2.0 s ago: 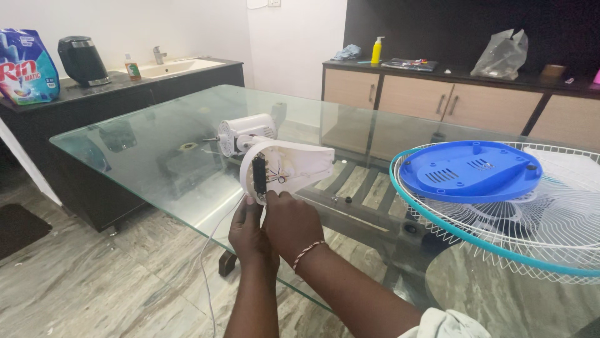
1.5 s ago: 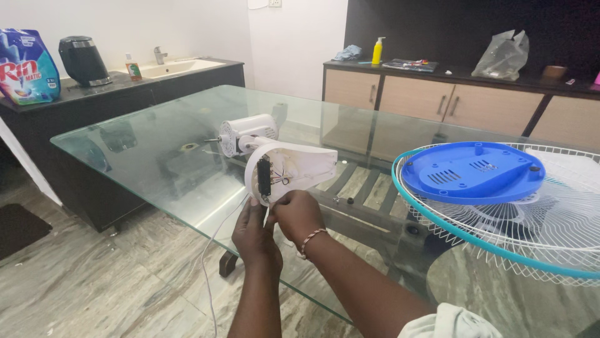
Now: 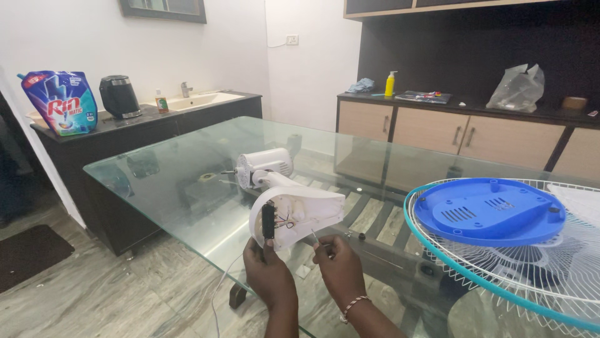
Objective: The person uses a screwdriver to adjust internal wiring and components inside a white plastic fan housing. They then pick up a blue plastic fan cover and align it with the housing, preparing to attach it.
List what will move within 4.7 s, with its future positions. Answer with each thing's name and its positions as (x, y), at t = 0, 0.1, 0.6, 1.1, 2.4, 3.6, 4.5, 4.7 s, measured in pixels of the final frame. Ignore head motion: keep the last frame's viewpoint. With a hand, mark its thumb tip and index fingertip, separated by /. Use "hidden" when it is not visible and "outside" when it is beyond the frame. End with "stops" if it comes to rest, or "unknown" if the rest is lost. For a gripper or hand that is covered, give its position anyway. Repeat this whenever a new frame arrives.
white fan housing with motor: (286, 204) (285, 204) (278, 206) (269, 215) (277, 207) stops
small green-handled screwdriver: (322, 246) (328, 243) (352, 234) (346, 232) (371, 231) (353, 230) (401, 228) (400, 227)
left hand: (268, 241)/(258, 237) (266, 242)/(256, 237) (249, 242)/(249, 241) (262, 243)/(263, 242) (280, 224)/(285, 221) (283, 224)/(287, 222) (301, 228)/(288, 220) (301, 228)/(289, 220)
right hand: (316, 245)/(318, 245) (319, 246)/(326, 240) (338, 232)/(344, 217) (326, 230)/(325, 216) (359, 240)/(360, 233) (350, 236)/(348, 234) (374, 226)/(373, 221) (373, 227)/(373, 221)

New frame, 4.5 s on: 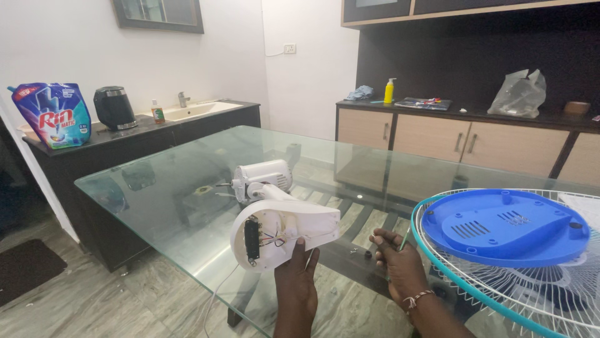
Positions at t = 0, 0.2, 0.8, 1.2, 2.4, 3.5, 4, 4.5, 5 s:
small green-handled screwdriver: (404, 240) (404, 240) (404, 240) (405, 241) (340, 254) (344, 263) (355, 247) (368, 243) (388, 233)
left hand: (300, 243)/(287, 234) (300, 243)/(288, 234) (300, 244)/(288, 236) (297, 244)/(289, 237) (292, 244)/(295, 238) (288, 243)/(291, 238) stops
right hand: (376, 239)/(375, 233) (376, 240)/(375, 234) (372, 243)/(375, 234) (380, 238)/(377, 235) (313, 246)/(313, 243) (322, 247)/(325, 237) (339, 242)/(343, 236) (359, 251)/(356, 247) (377, 244)/(369, 241)

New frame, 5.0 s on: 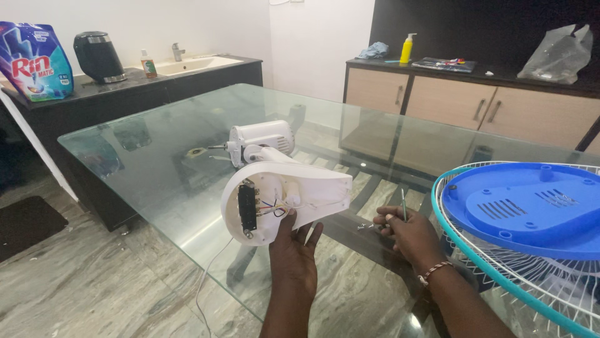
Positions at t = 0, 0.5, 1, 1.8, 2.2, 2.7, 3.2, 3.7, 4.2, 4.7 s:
white fan housing with motor: (277, 188) (278, 188) (278, 188) (276, 188) (277, 188) (279, 185) (284, 184) (286, 183) (287, 185) (291, 185)
small green-handled screwdriver: (404, 207) (384, 217) (383, 215) (386, 213) (390, 211) (390, 213) (372, 224) (372, 221) (365, 223) (354, 236)
left hand: (291, 212)/(290, 207) (291, 213)/(291, 206) (292, 212)/(290, 206) (291, 213)/(290, 208) (291, 212)/(289, 207) (293, 222)/(295, 211) (314, 236)/(301, 205) (315, 229)/(303, 204) (315, 227)/(305, 204) (316, 228)/(309, 206)
right hand: (391, 219)/(381, 214) (369, 230)/(370, 221) (369, 224)/(372, 225) (374, 221)/(366, 224) (380, 221)/(371, 220) (379, 226)/(369, 218) (358, 238)/(357, 227) (355, 229)/(357, 225) (354, 230)/(352, 226) (345, 240)/(348, 234)

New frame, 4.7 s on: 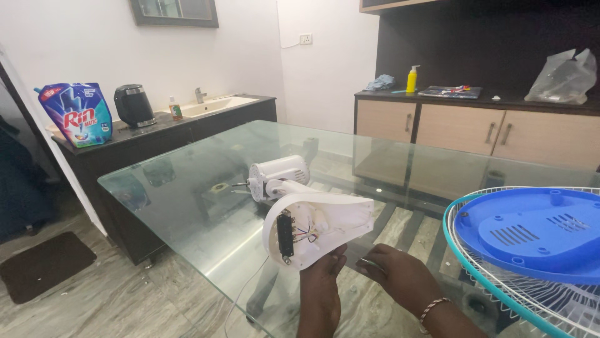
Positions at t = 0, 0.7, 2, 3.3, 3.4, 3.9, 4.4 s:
white fan housing with motor: (307, 216) (306, 216) (313, 217) (321, 211) stops
small green-handled screwdriver: (369, 263) hidden hidden (320, 269) stops
left hand: (332, 256)/(325, 235) (333, 254)/(325, 234) (311, 271)/(277, 261) (302, 253)/(313, 253) (302, 253)/(316, 256) (302, 253)/(314, 251) (303, 252)/(315, 257)
right hand: (360, 267)/(363, 261) (422, 236)/(415, 237) (336, 248)/(332, 267) (328, 277)/(321, 275) (329, 277)/(321, 274) (329, 277)/(323, 282) (329, 272)/(328, 288)

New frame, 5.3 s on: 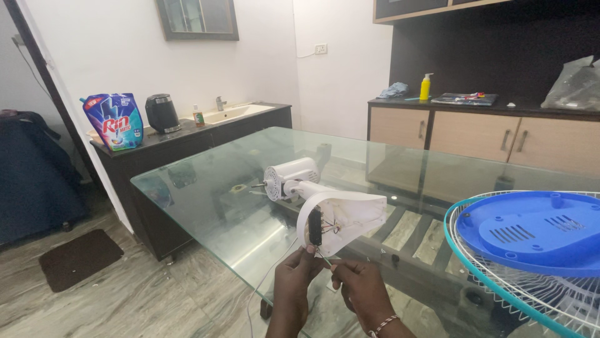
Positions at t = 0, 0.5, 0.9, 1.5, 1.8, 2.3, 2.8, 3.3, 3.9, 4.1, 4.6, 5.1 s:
small green-handled screwdriver: (326, 261) (325, 259) (335, 251) (329, 233) (327, 231) (324, 225) (323, 223) (322, 224) (323, 218) (325, 217) (326, 217) (332, 229)
left hand: (309, 246)/(323, 250) (297, 240)/(319, 248) (298, 241)/(319, 252) (301, 242)/(320, 254) (302, 243)/(320, 255) (301, 242)/(319, 255) (300, 242)/(318, 255) (300, 241)/(319, 254) (301, 243)/(322, 254) (303, 243)/(321, 253) (307, 239)/(318, 250) (314, 217)/(311, 198)
right hand: (337, 269)/(327, 269) (337, 270)/(328, 274) (338, 257)/(332, 250) (333, 239)/(327, 233) (331, 240)/(324, 234) (329, 236)/(323, 237) (328, 237)/(320, 229) (333, 227)/(319, 223) (323, 222)/(320, 228) (328, 222)/(329, 228) (332, 225)/(321, 227) (336, 227)/(323, 229)

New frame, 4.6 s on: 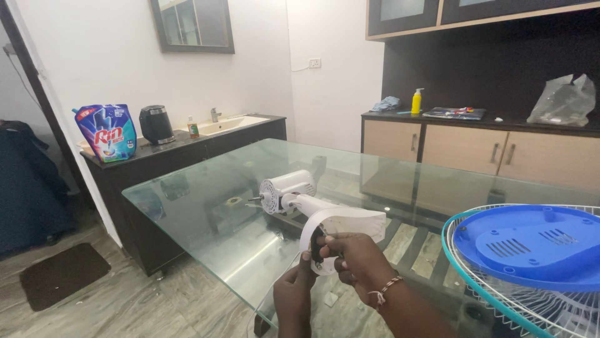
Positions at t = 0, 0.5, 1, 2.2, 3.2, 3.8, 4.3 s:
small green-handled screwdriver: (324, 233) (330, 245) (327, 245) (318, 229) (317, 229) (316, 229) (318, 235)
left hand: (305, 254)/(315, 266) (312, 232)/(309, 213) (308, 229)/(307, 214) stops
right hand: (330, 240)/(319, 243) (334, 243)/(321, 244) (328, 240)/(312, 235) (319, 232)/(315, 232) (318, 232)/(325, 236) (323, 234)/(323, 235) (320, 237)/(312, 232)

